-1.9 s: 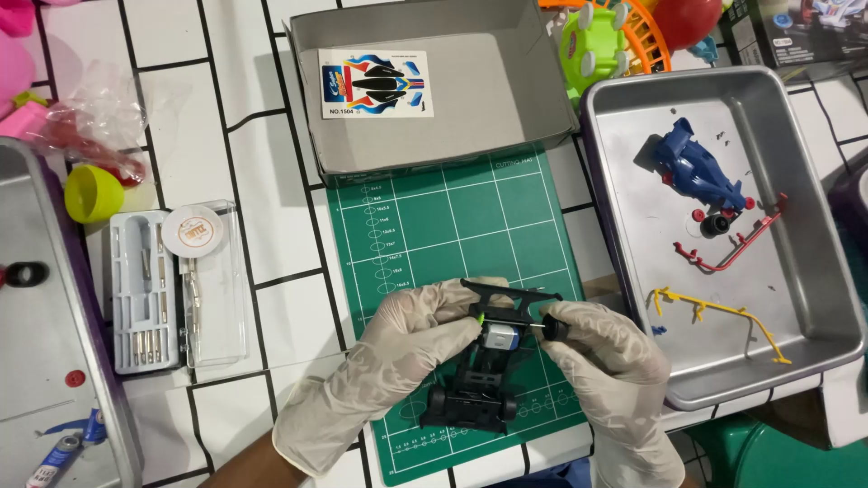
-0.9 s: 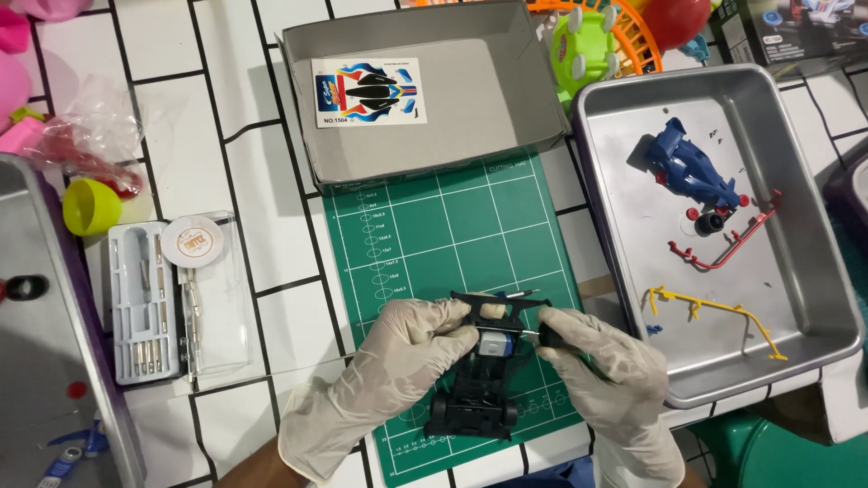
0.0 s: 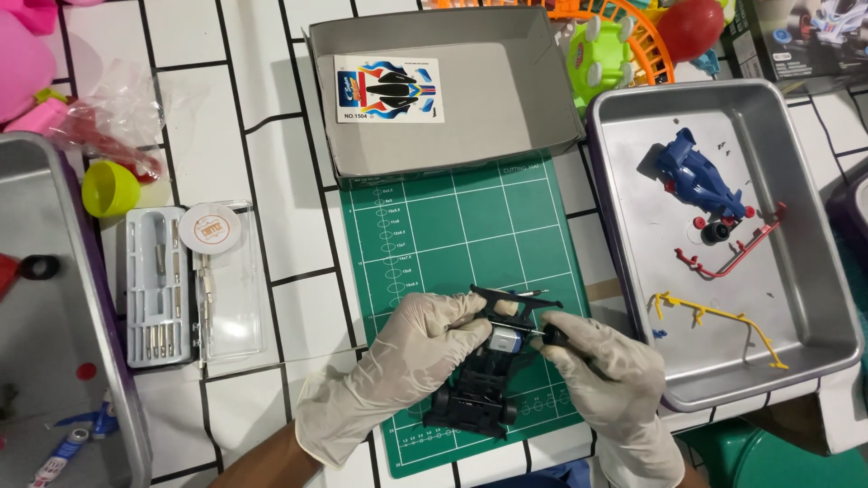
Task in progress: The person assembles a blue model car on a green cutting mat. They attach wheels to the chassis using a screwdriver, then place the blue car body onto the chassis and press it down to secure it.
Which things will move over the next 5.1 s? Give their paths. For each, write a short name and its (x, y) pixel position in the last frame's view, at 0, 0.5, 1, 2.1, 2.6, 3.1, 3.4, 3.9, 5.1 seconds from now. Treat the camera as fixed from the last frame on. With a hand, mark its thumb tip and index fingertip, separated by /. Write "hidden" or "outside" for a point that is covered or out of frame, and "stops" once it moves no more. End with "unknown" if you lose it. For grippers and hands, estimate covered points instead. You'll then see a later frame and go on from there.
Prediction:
black model car chassis: (490, 365) (490, 365) (499, 358) (505, 358) (514, 358) (498, 377) (493, 395) (483, 385) (491, 367)
black wheel on metal axle: (551, 335) (550, 334) (558, 318) (563, 324) (566, 333) (555, 339) (560, 356) (560, 358) (556, 339)
small lime green gear: hidden hidden (496, 322) (492, 322) (502, 327) (491, 338) (508, 372) (484, 334) (485, 312)
left hand: (489, 326)/(494, 301) (491, 324)/(497, 300) (474, 321)/(495, 296) (489, 333)/(517, 290) (490, 302)/(516, 270) (468, 316)/(534, 326) (497, 349)/(561, 321) (467, 314)/(547, 358) (471, 359)/(500, 325)
right hand: (551, 348)/(551, 317) (547, 342)/(550, 316) (555, 332)/(562, 302) (553, 341)/(567, 310) (566, 346)/(578, 316) (562, 351)/(563, 325) (570, 369)/(575, 341) (557, 370)/(565, 337) (546, 353)/(566, 329)

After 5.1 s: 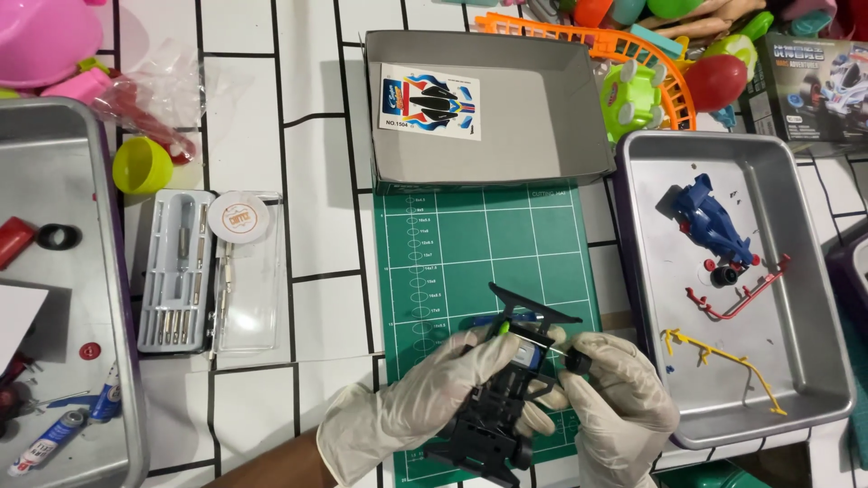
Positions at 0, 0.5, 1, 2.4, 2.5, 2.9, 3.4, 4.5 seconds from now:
black model car chassis: (506, 384) (502, 390) (494, 388) (489, 377) (485, 377) (494, 382) (488, 389) (499, 387)
black wheel on metal axle: (576, 361) (572, 365) (570, 356) (590, 372) (596, 369) (580, 360) (575, 361) (567, 358)
small lime green gear: (503, 328) hidden hidden hidden hidden (481, 334) hidden hidden
left hand: (487, 374)/(516, 342) (500, 338)/(539, 329) (486, 345)/(528, 337) (479, 326)/(504, 308) (459, 347)/(468, 311) (479, 325)/(512, 317) (466, 356)/(473, 319) (478, 352)/(497, 325)
right hand: (564, 374)/(588, 352) (563, 384)/(587, 351) (569, 370)/(574, 340) (579, 368)/(581, 369) (582, 363)/(586, 361) (584, 366)/(592, 357) (577, 366)/(584, 355) (568, 374)/(580, 344)

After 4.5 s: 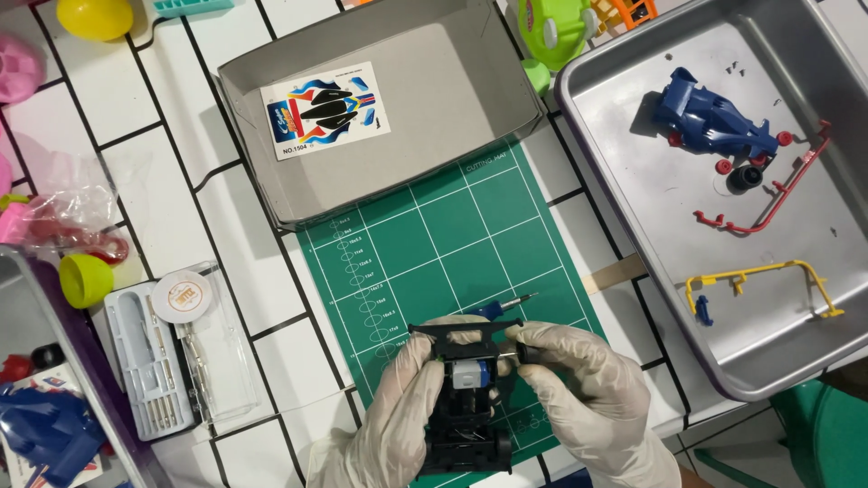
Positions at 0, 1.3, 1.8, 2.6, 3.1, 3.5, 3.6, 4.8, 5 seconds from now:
black model car chassis: (464, 399) (463, 398) (470, 396) (473, 400) (493, 386) (501, 389) stops
black wheel on metal axle: (525, 355) (526, 338) (529, 341) (527, 336) (532, 331) (535, 341) stops
small lime green gear: hidden (439, 368) (447, 364) (445, 373) (462, 357) (473, 361) stops
left hand: (432, 369)/(455, 329) (438, 372)/(479, 307) (445, 386)/(448, 326) (442, 387)/(457, 314) (449, 380)/(452, 339) (443, 355)/(465, 343) (465, 399)/(453, 348) (459, 388)/(458, 339) (456, 391)/(449, 337)
right hand: (529, 373)/(537, 336) (532, 365)/(541, 337) (535, 362)/(539, 349) (532, 352)/(539, 350) (535, 348)/(542, 346) (540, 359)/(547, 354) (540, 353)/(545, 347) (542, 356)/(548, 338) (542, 354)/(548, 334)

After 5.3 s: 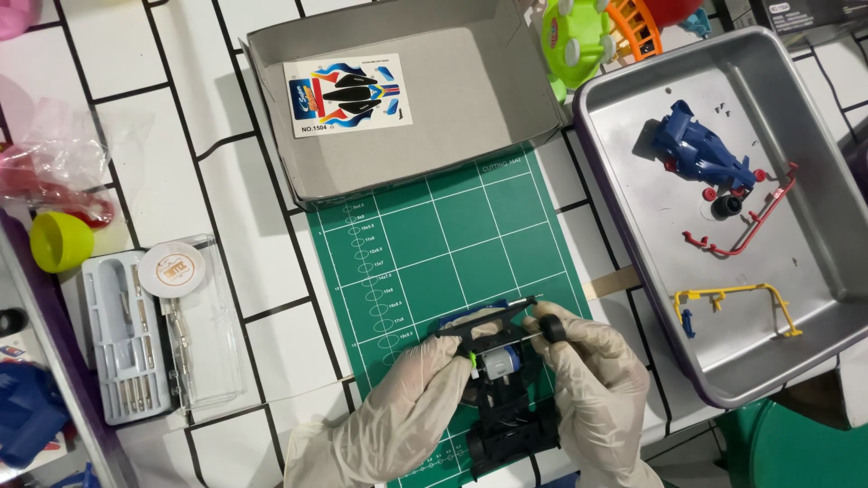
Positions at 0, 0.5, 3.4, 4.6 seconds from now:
black model car chassis: (503, 388) (503, 387) (511, 386) (484, 403)
black wheel on metal axle: (551, 328) (553, 328) (556, 325) (539, 343)
left hand: (461, 390)/(460, 339) (419, 346)/(461, 346) (479, 363)/(497, 324) (468, 376)/(492, 319)

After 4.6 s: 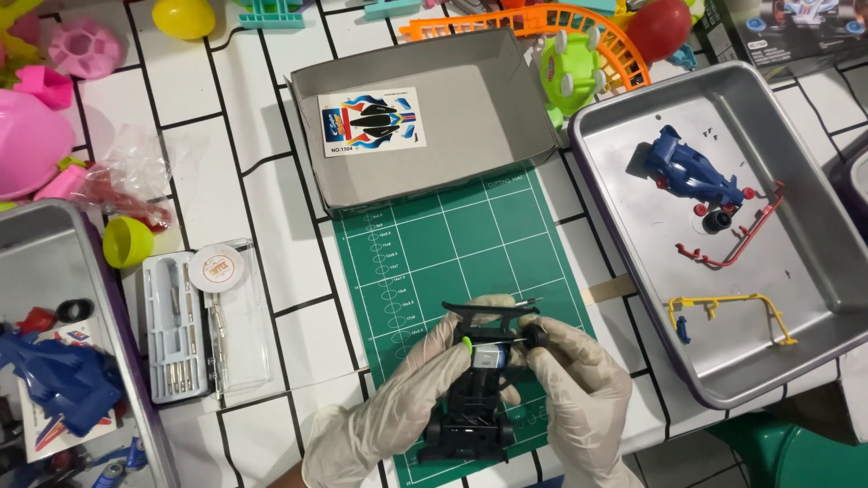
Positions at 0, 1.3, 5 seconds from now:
black model car chassis: (479, 382) (467, 357) hidden
left hand: (464, 356)/(488, 310) (454, 363)/(460, 338) unknown
right hand: (537, 353)/(546, 321) (517, 354)/(521, 338) (535, 369)/(526, 357)

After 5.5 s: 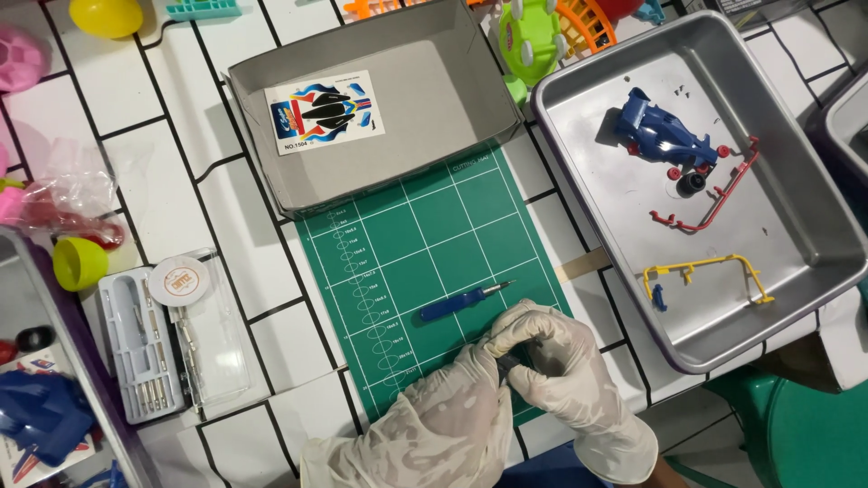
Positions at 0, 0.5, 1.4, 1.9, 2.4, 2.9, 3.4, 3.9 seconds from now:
black model car chassis: hidden hidden (460, 342) (457, 339) (458, 341) (463, 335) (477, 357) (474, 344)
black wheel on metal axle: hidden hidden hidden (504, 324) (521, 330) (526, 326) (532, 335) (558, 348)
small lime green gear: hidden hidden (496, 311) (492, 304) (466, 301) (465, 302) hidden hidden
right hand: (504, 365)/(496, 353) (510, 367)/(503, 350) (552, 326)/(555, 311) (506, 334)/(514, 311) (520, 345)/(528, 321) (523, 340)/(535, 314) (518, 339)/(524, 334) (544, 344)/(550, 355)

